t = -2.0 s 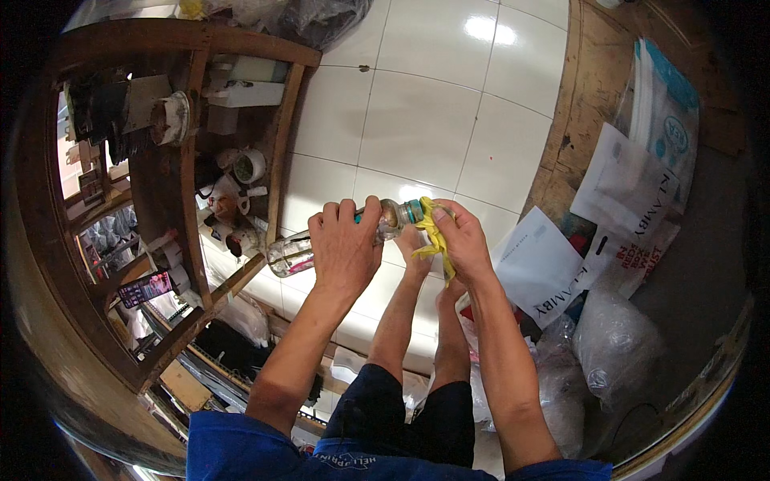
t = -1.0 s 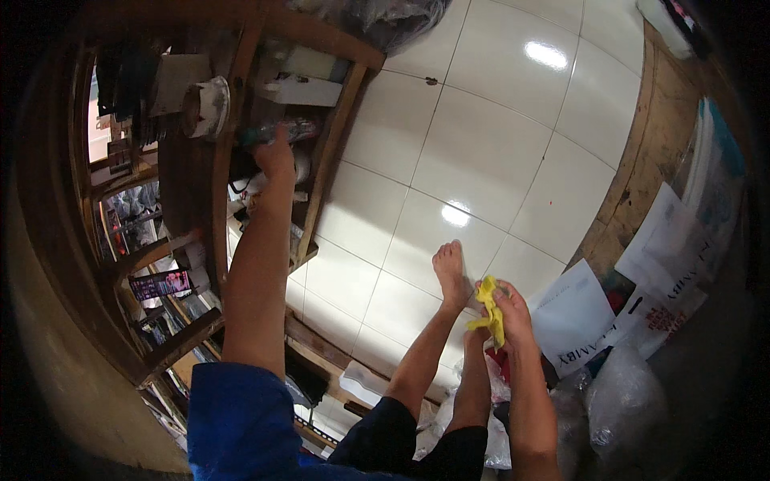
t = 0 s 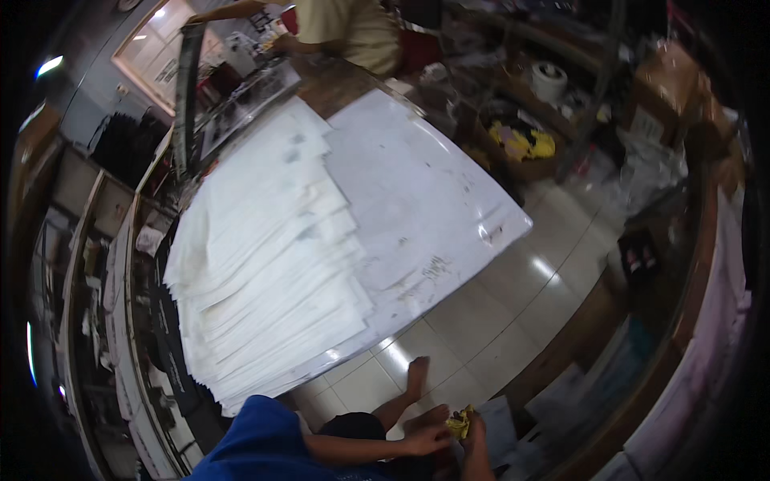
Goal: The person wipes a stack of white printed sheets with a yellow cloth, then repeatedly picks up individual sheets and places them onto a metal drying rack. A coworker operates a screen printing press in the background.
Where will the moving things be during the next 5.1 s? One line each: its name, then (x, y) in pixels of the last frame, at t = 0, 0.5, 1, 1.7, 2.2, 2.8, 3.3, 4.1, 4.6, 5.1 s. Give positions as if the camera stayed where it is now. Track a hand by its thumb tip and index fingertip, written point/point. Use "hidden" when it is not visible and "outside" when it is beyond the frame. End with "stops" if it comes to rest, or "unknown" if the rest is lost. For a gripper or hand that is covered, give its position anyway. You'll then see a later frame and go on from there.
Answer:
yellow cloth: (460, 422) (529, 396) (391, 161) (316, 162) (323, 158) (343, 140) (322, 154) (427, 140) (567, 359) (450, 446)
left hand: (451, 437)/(452, 427) (340, 373)/(360, 359) (257, 174)/(244, 171) unknown
right hand: (470, 412)/(464, 409) (523, 393)/(520, 388) (295, 135)/(296, 132) (278, 141)/(273, 144) (283, 135)/(276, 142) (280, 129)/(283, 136) (279, 133)/(276, 140) (308, 98)/(304, 103) (568, 332)/(575, 327) (465, 448)/(471, 445)

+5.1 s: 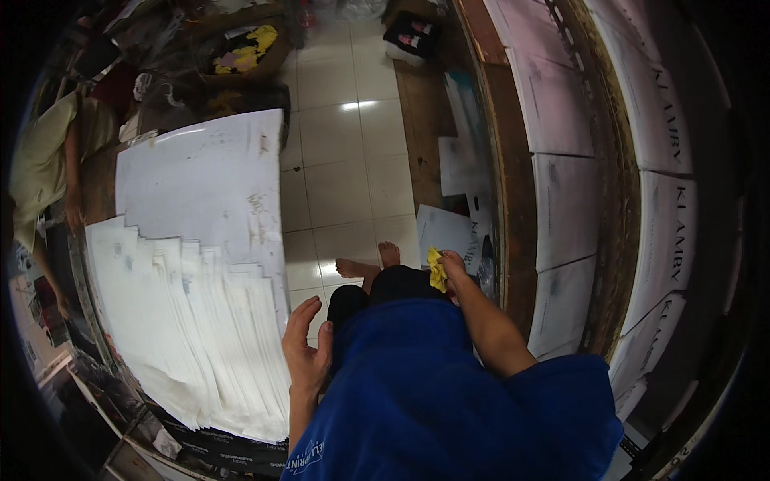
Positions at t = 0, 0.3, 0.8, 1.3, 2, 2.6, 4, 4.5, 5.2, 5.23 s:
yellow cloth: (436, 269) (427, 275) (430, 218) (418, 166) stops
left hand: (327, 323)/(320, 304) (371, 325)/(361, 313) (356, 346)/(352, 344) (362, 338)/(357, 336) (350, 324)/(347, 311) (285, 375)/(277, 361) (340, 388)/(329, 376) (326, 402)/(320, 391) (327, 450)/(322, 445) (326, 450)/(322, 445)
right hand: (439, 260)/(440, 253) (433, 263)/(435, 257) (439, 205)/(442, 201) (430, 234)/(436, 230) (415, 204)/(422, 205) (393, 253)/(396, 241) (510, 34)/(514, 27) (551, 98)/(554, 81) (573, 112)/(581, 82) (572, 111)/(579, 81)

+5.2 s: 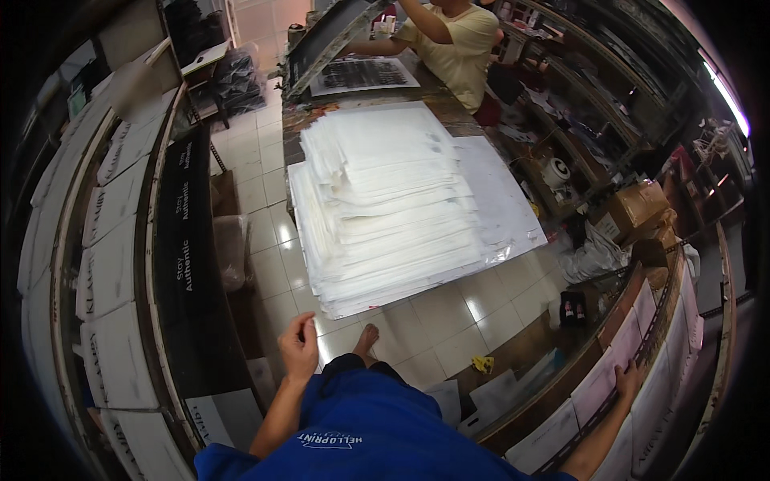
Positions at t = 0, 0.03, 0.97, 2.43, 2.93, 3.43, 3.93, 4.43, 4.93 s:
left hand: (308, 323)/(312, 317) (300, 323)/(304, 318) (316, 338)/(314, 342) (352, 358)/(346, 361) (348, 350)/(346, 355) (343, 350)/(342, 352) (352, 352)/(348, 353) (414, 422)/(531, 372) outside

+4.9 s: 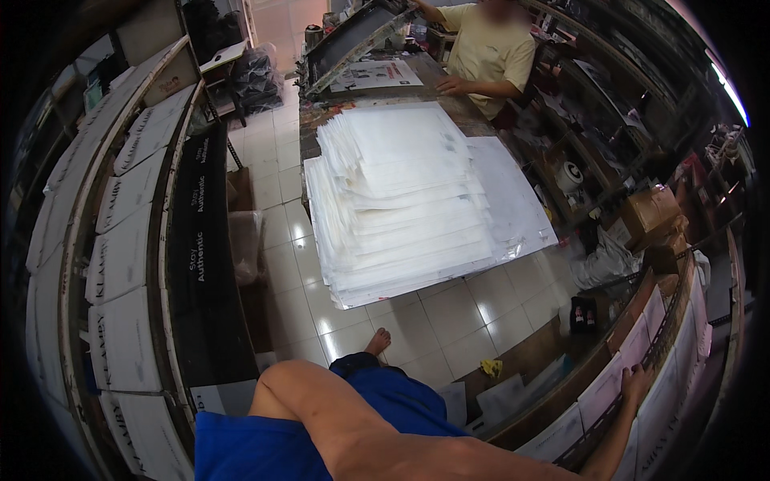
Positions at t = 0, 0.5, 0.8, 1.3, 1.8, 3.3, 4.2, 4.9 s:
left hand: outside outside (363, 445)/(469, 409) (320, 356)/(314, 354) (331, 369)/(328, 370) (332, 371)/(330, 371) stops

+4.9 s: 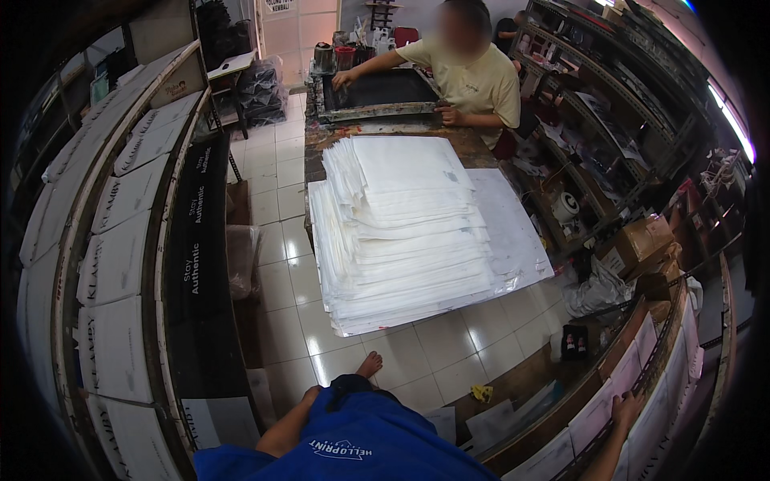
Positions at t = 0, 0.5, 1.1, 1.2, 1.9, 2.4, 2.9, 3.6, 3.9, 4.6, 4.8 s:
left hand: (329, 393)/(327, 392) (330, 392)/(328, 393) (330, 394)/(328, 392) (330, 394)/(328, 392) (333, 395)/(330, 393) (338, 393)/(332, 392) (333, 408)/(331, 410) (295, 350)/(299, 353) (282, 292)/(286, 294) (374, 208)/(374, 201) (420, 216)/(423, 205)
right hand: (618, 401)/(626, 400) (618, 402)/(625, 400) (618, 402)/(626, 400) (619, 402)/(626, 401) (619, 401)/(626, 399) (619, 393)/(629, 389) (623, 396)/(632, 391) (618, 405)/(625, 404) (618, 406)/(624, 404) (590, 394)/(601, 388) (529, 380)/(537, 374)

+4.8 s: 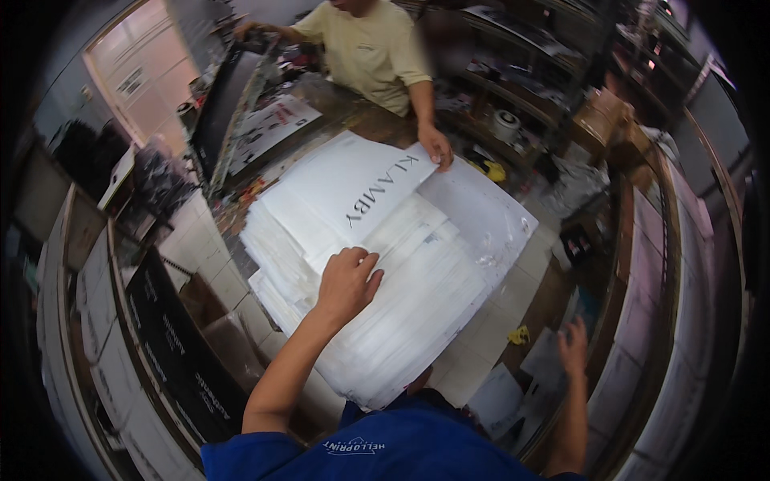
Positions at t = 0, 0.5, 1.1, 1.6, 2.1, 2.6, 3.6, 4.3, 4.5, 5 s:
white sheet printed KLAMBY: (355, 186) (380, 227) (381, 244) (429, 371) (436, 426) outside (371, 476) (279, 454) (270, 451) (268, 460)
left hand: (375, 273)/(372, 260) (434, 293)/(434, 286) (441, 314)/(443, 310) (431, 430)/(438, 424) (374, 437)/(383, 431) (375, 422)/(378, 423) (327, 419)/(331, 418) (280, 389)/(282, 376) (275, 367)/(275, 355) (273, 365)/(274, 358)
right hand: (561, 335)/(567, 325) (469, 423)/(473, 419) (454, 425)/(460, 418) (452, 431)/(452, 419) outside outside outside (247, 469)/(247, 471) (238, 475)/(236, 476) outside

